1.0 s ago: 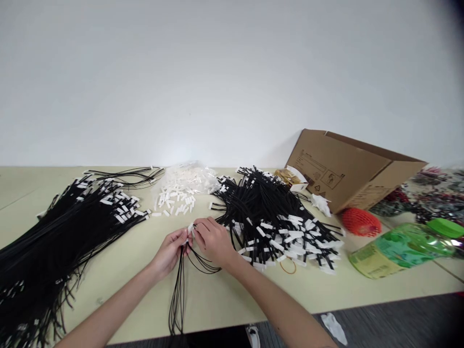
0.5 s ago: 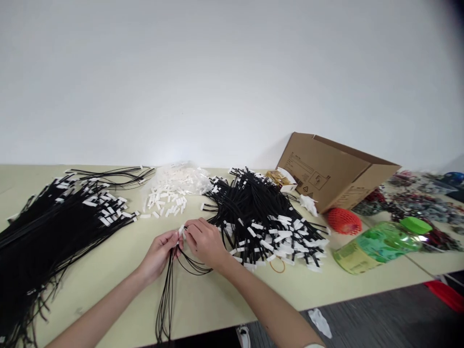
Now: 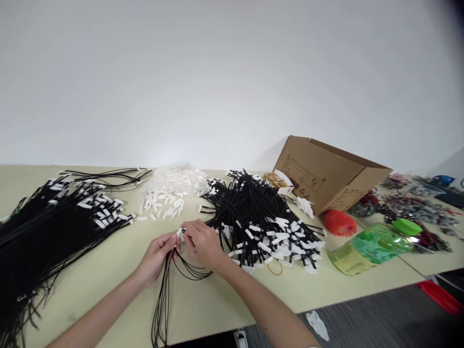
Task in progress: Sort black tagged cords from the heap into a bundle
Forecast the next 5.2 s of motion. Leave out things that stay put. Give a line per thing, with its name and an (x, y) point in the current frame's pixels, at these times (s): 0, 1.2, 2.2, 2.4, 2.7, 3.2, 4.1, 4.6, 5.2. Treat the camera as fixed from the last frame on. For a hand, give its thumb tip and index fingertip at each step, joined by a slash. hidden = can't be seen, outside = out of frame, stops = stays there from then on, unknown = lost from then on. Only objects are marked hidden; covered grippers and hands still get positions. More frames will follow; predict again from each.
bunch of black cords with white tags: (176, 253) (166, 248) (166, 248) (168, 248) (172, 250) (173, 251) (173, 252) stops
left hand: (179, 236)/(179, 247) (169, 230)/(170, 232) (167, 230)/(171, 236) (170, 231)/(174, 239) (175, 234)/(177, 244) (175, 235)/(178, 246) (177, 236)/(179, 249) stops
right hand: (186, 235)/(182, 237) (175, 249)/(166, 248) (237, 197)/(235, 188) (196, 225)/(191, 226) (184, 237)/(184, 245) stops

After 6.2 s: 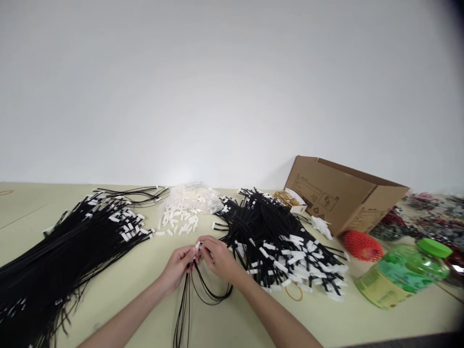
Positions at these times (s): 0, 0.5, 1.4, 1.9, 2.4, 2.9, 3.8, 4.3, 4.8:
bunch of black cords with white tags: (194, 263) (180, 259) (182, 264) (183, 264) (186, 265) (185, 265) (185, 263) (187, 264) (185, 257)
left hand: (199, 248)/(199, 260) (182, 237)/(184, 241) (179, 240)/(184, 241) (181, 241)/(184, 241) (185, 242)/(187, 241) (186, 243)/(188, 242) (188, 243)/(189, 244) (187, 243)/(188, 245) (185, 240)/(187, 244)
right hand: (204, 249)/(199, 255) (198, 258)/(187, 250) (187, 264)/(181, 265) (188, 263)/(184, 263) (188, 263)/(185, 262) (189, 264)/(186, 263) (189, 264)/(184, 263) (196, 257)/(191, 259) unknown

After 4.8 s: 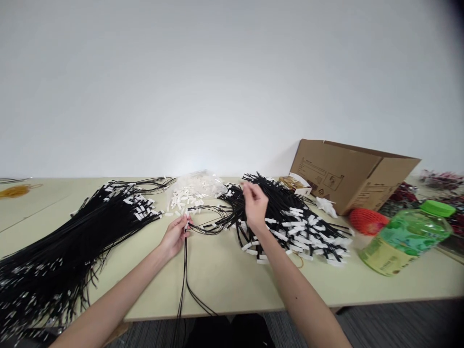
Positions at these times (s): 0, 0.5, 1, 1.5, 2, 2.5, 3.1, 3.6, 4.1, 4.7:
left hand: (190, 216)/(191, 219) (195, 219)/(195, 222) (197, 220)/(196, 225) (197, 220)/(197, 225) (199, 222)/(198, 230) (192, 217)/(194, 220) (191, 217)/(194, 221) (189, 215)/(191, 219) (192, 216)/(195, 222) (193, 216)/(194, 221)

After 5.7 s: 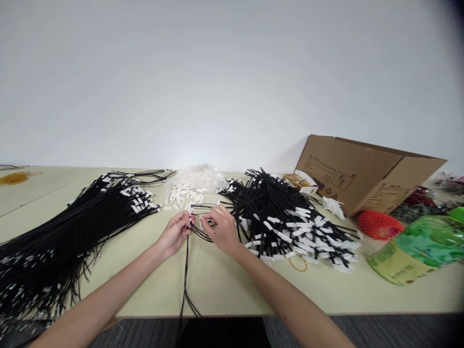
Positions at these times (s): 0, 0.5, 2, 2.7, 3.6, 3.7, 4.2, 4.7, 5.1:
right hand: (202, 216)/(204, 223) (202, 216)/(205, 225) (190, 230)/(188, 233) (192, 231)/(186, 230) (214, 206)/(209, 207) (206, 213)/(204, 217) (202, 218)/(203, 223) stops

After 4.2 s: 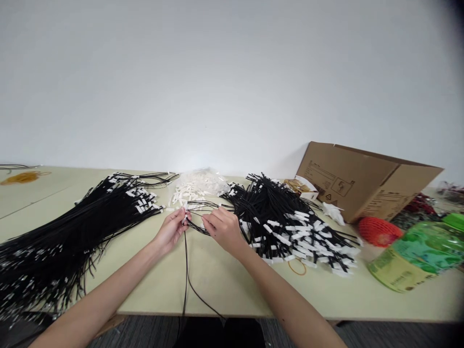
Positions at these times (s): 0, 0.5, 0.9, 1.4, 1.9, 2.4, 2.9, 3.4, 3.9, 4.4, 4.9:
left hand: (188, 209)/(189, 215) (188, 209)/(190, 215) (192, 211)/(194, 218) (195, 216)/(196, 224) (195, 215)/(197, 223) (195, 214)/(195, 224) (195, 215)/(197, 224) (196, 215)/(196, 225) (197, 218)/(197, 226) (194, 213)/(194, 218) (185, 210)/(188, 213)
right hand: (204, 219)/(205, 223) (204, 219)/(206, 225) (202, 220)/(204, 225) (198, 223)/(204, 231) (199, 222)/(199, 225) (200, 223)/(198, 226) (201, 223)/(199, 226) (200, 224)/(198, 226) (200, 224)/(199, 227) (197, 226)/(189, 221) (189, 238)/(182, 235)

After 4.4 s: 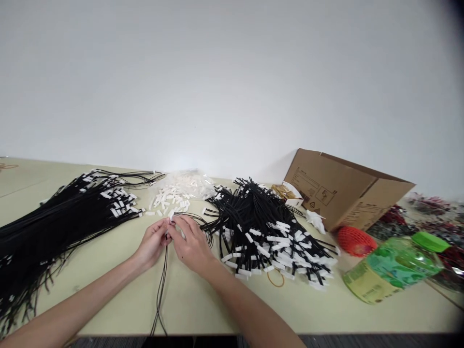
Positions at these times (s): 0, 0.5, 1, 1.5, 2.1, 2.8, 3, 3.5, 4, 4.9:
bunch of black cords with white tags: (170, 232) (163, 239) (161, 238) (165, 237) (161, 199) (189, 182) (188, 181) (188, 176) (188, 175) (190, 178)
left hand: (172, 222)/(172, 227) (163, 218)/(166, 222) (164, 219)/(168, 224) (166, 219)/(170, 225) (158, 176)/(162, 185) (193, 162)/(191, 172) (193, 164)/(187, 173) (186, 156)/(185, 172) (187, 156)/(186, 172) (191, 161)/(189, 175)
right hand: (173, 237)/(165, 232) (164, 251)/(156, 247) (165, 247)/(158, 248) (198, 208)/(195, 213) (178, 185)/(171, 187) (200, 167)/(192, 167) (197, 164)/(191, 169) (201, 162)/(197, 169) (200, 162)/(196, 170) (196, 167)/(194, 175)

